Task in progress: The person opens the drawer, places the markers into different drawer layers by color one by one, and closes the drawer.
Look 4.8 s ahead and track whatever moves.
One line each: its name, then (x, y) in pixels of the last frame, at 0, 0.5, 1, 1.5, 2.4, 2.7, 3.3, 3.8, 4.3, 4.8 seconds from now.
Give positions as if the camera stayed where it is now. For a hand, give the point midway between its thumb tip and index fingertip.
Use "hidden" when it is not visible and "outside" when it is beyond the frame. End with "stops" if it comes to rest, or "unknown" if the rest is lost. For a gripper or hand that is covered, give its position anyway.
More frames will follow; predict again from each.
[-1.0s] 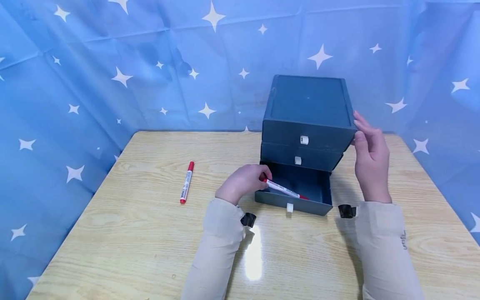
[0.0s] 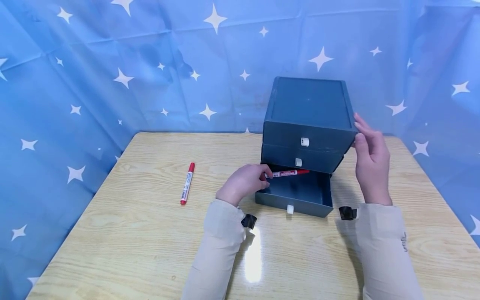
red-capped white marker: (187, 184) (187, 184) (187, 184) (187, 184) (187, 184) (190, 184) (194, 184) (202, 186) (214, 179) (226, 173)
left hand: (276, 181) (275, 182) (268, 175) (253, 164) (218, 158) (211, 161) (213, 169) (224, 172) (237, 166) (241, 160)

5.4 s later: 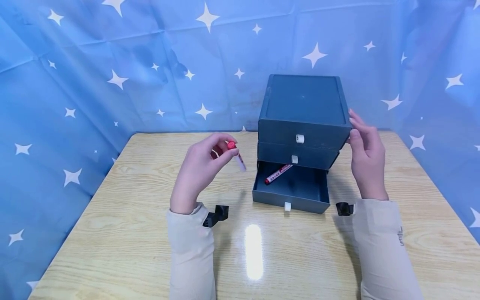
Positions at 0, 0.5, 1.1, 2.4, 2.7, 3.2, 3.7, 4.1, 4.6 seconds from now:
red-capped white marker: (238, 157) (267, 163) (279, 174) (288, 189) (289, 190) (288, 195) stops
left hand: (242, 149) (261, 155) (271, 169) (276, 179) (275, 180) (277, 181) (277, 191) (273, 194) (272, 194)

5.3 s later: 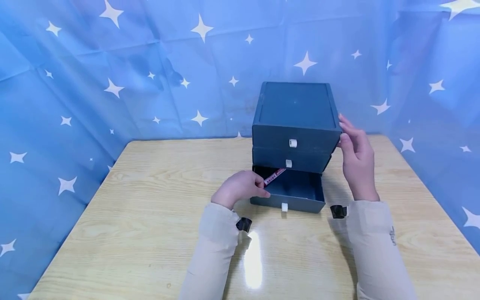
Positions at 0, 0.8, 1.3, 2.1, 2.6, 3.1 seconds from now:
dark blue drawer with white pull tab: (287, 196) (287, 192) (288, 188) (287, 183) (287, 179) (286, 178)
left hand: (269, 196) (270, 192) (270, 187) (270, 182) (273, 178) (272, 176)

